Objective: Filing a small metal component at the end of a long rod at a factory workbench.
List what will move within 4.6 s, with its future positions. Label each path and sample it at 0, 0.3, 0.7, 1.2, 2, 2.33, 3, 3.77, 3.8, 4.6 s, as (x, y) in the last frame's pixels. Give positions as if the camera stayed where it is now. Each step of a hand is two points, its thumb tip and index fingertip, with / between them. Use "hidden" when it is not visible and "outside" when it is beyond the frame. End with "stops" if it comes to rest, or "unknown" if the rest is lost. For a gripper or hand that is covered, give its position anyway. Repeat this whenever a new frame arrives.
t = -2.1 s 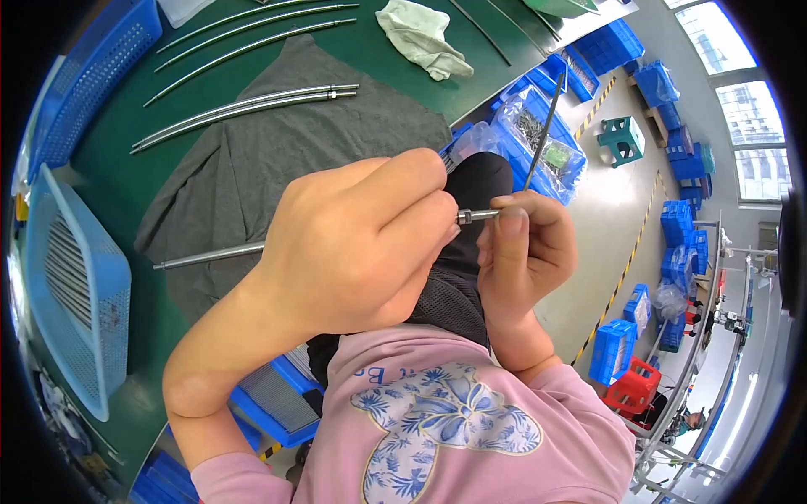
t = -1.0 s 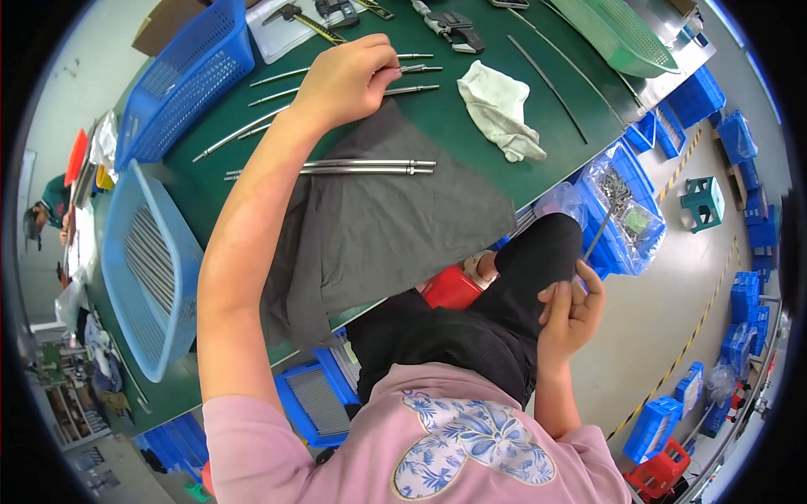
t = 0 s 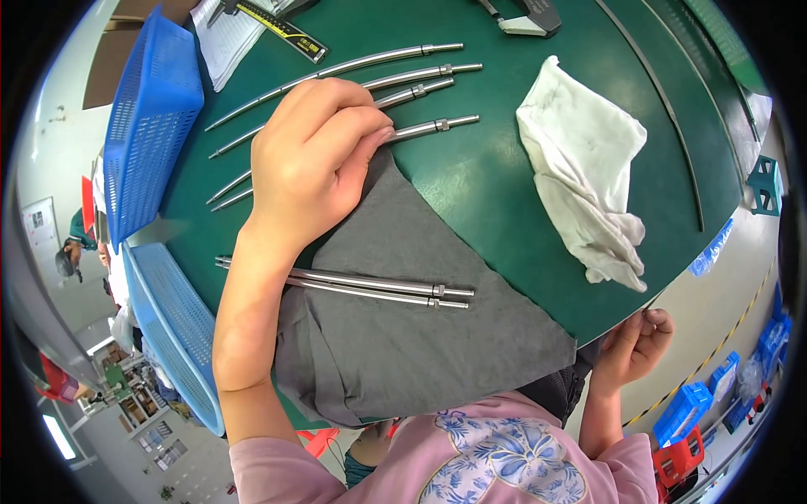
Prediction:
flat metal file: (653, 302) (655, 300) (650, 298) (663, 291) (604, 314) (577, 299) (547, 269) (549, 278) (549, 277) (520, 316)
curved steel rod with collar: (325, 131) (322, 131) (312, 140) (296, 117) (257, 180) stops
curved steel rod with collar: (343, 278) (343, 278) (343, 278) (343, 278) (314, 230) (349, 376) (394, 364) (400, 362) (400, 361) (408, 371)
curved steel rod with collar: (343, 151) (343, 151) (336, 159) (310, 116) (266, 192) stops
curved steel rod with collar: (340, 96) (340, 96) (340, 96) (316, 80) (263, 172) stops
left hand: (381, 129)/(377, 123) (382, 123)/(377, 119) (347, 137)/(351, 126) (340, 108)/(344, 97) (350, 206)/(350, 203) (372, 327)/(390, 328) (463, 338)/(466, 337) (486, 334)/(487, 335) stops
right hand: (636, 314)/(647, 313) (637, 313)/(648, 310) (631, 314)/(643, 310) (628, 320)/(643, 316) (581, 351)/(606, 328) (577, 343)/(585, 318) (554, 318)/(555, 309) (552, 322)/(553, 324) (552, 323)/(553, 324) (527, 358)/(526, 352)

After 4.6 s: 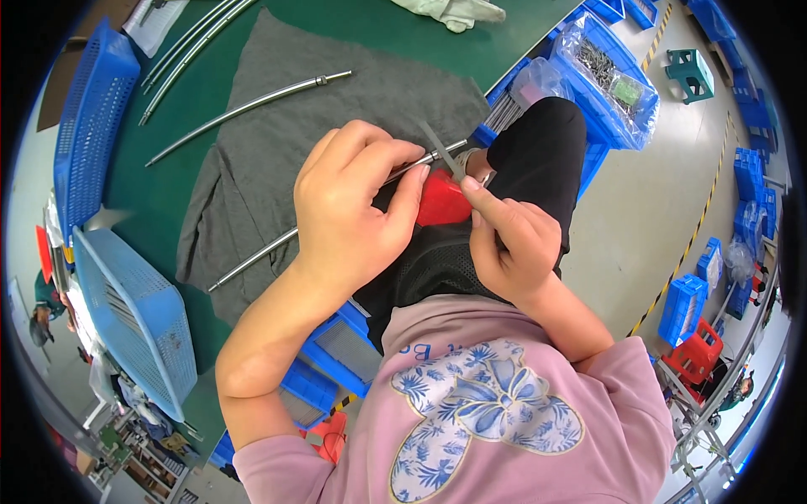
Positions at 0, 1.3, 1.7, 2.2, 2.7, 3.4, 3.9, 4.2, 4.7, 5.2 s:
flat metal file: (445, 154) (427, 125) (452, 169) (443, 159) (432, 132) (428, 132) (431, 140) (412, 112) (427, 137) (433, 159)
curved steel rod with collar: (334, 210) (337, 215) (339, 211) (340, 212) (342, 211) (346, 211) (347, 211) (349, 209) (354, 208) (355, 206)
left hand: (415, 171)/(415, 161) (420, 183)/(411, 183) (419, 178)/(408, 181) (416, 184)/(407, 185) (412, 183)/(402, 184) (412, 181)/(402, 179) (411, 181)/(403, 176) (410, 182)/(401, 177) (410, 181)/(405, 174) (407, 180)/(400, 179)
right hand: (478, 209)/(465, 180) (464, 205)/(439, 157) (485, 236)/(464, 199) (481, 223)/(460, 187) (457, 214)/(436, 172) (452, 192)/(433, 164) (460, 199)/(437, 160) (456, 196)/(426, 152) (457, 196)/(435, 155) (471, 235)/(443, 186)

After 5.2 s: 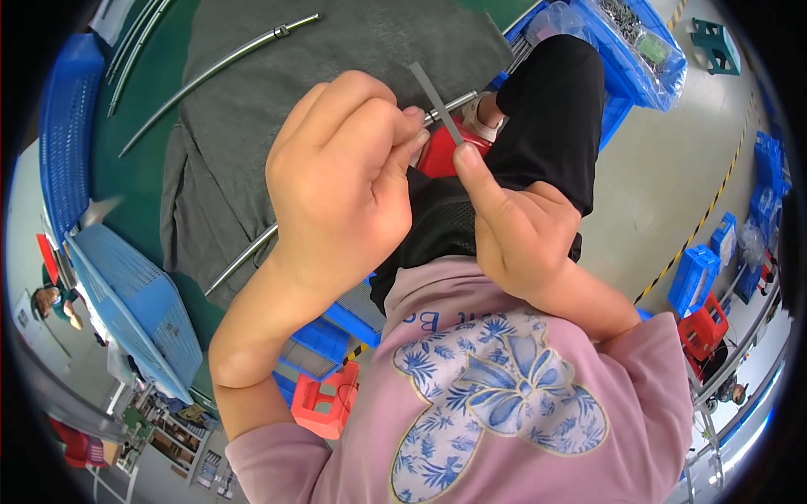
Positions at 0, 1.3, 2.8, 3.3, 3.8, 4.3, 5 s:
flat metal file: (440, 108) (483, 168) (465, 140) (430, 68) (431, 68) (441, 93) (451, 127)
left hand: (408, 136)/(398, 137) (405, 145)/(404, 130) (411, 133)/(416, 114) (416, 120)/(413, 117) (415, 120)/(410, 120) (414, 120)/(408, 124) (404, 132)/(405, 124)
right hand: (485, 197)/(452, 143) (503, 219)/(488, 194) (483, 191)/(466, 166) (481, 157)/(438, 111) (465, 142)/(437, 109) (467, 148)/(445, 115) (480, 183)/(456, 153)

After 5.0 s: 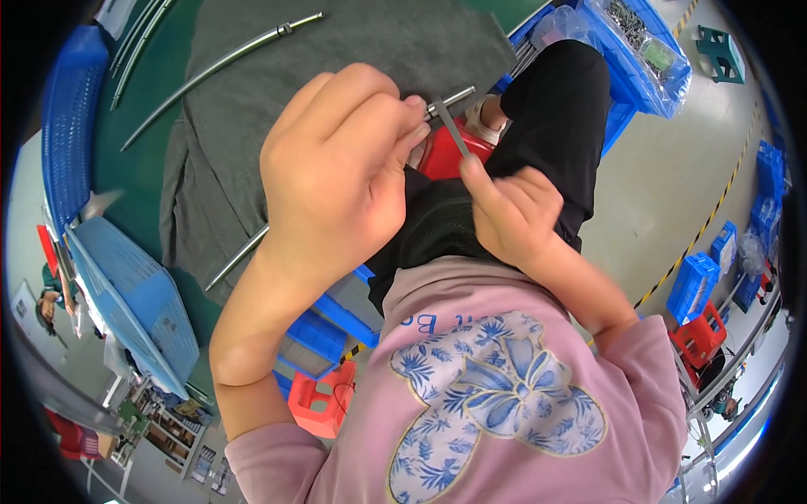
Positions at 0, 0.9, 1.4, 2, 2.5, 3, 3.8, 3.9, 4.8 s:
flat metal file: (453, 131) (478, 135) (476, 129) (467, 129) (428, 79) (421, 65) (529, 7) (532, 7) (501, 38)
curved steel rod with collar: (333, 178) (333, 171) (332, 173) (333, 178) (332, 181) (333, 182) (337, 179) (338, 177) (132, 132)
right hand: (481, 187)/(457, 157) (503, 211)/(494, 170) (502, 206)/(491, 164) (495, 210)/(481, 167) (486, 185)/(459, 134) (476, 174)/(440, 123) (479, 59)/(491, 24) (488, 65)/(496, 30) (470, 125)/(472, 90)

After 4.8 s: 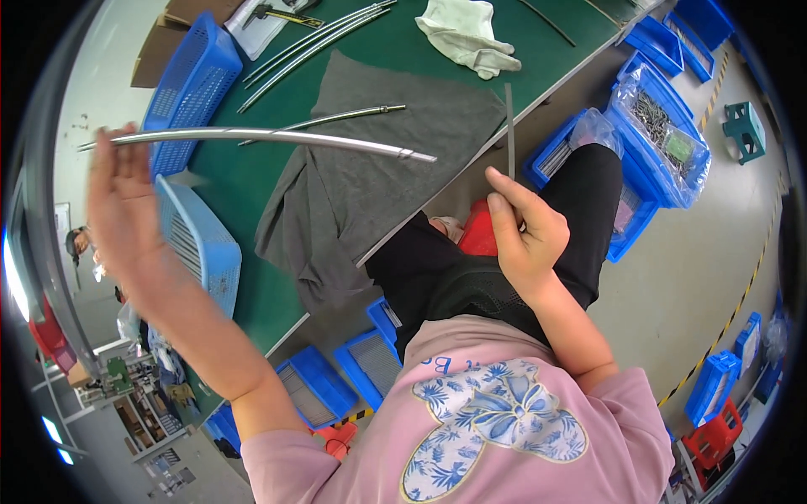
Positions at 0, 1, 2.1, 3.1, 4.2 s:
flat metal file: (511, 136) (511, 120) (501, 144) (477, 180) (460, 141)
curved steel rod with collar: (262, 135) (391, 164) (381, 217) (386, 219) (390, 219)
left hand: (100, 142)/(110, 130) (327, 243)/(315, 212) (419, 200)/(420, 191) (447, 198)/(446, 187) (447, 193)/(444, 191)
right hand: (488, 195)/(489, 169) (515, 167)/(510, 152) (504, 205)/(506, 150) (497, 242)/(475, 201) (493, 227)/(467, 177)

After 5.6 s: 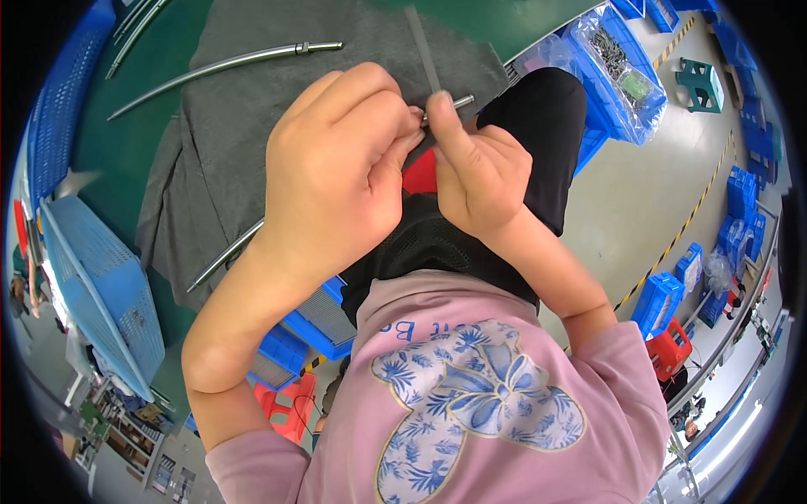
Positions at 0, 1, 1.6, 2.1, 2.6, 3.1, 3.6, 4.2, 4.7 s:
flat metal file: (425, 54) (455, 124) (454, 111) (439, 94) (416, 58) (420, 84) (443, 129) (423, 94) (440, 136)
right hand: (428, 146)/(426, 116) (451, 181)/(446, 143) (482, 188)/(461, 141) (471, 178)/(449, 134) (452, 158)/(428, 115) (476, 173)/(449, 124) (463, 185)/(445, 148) (453, 157)/(430, 129) (467, 187)/(454, 160)

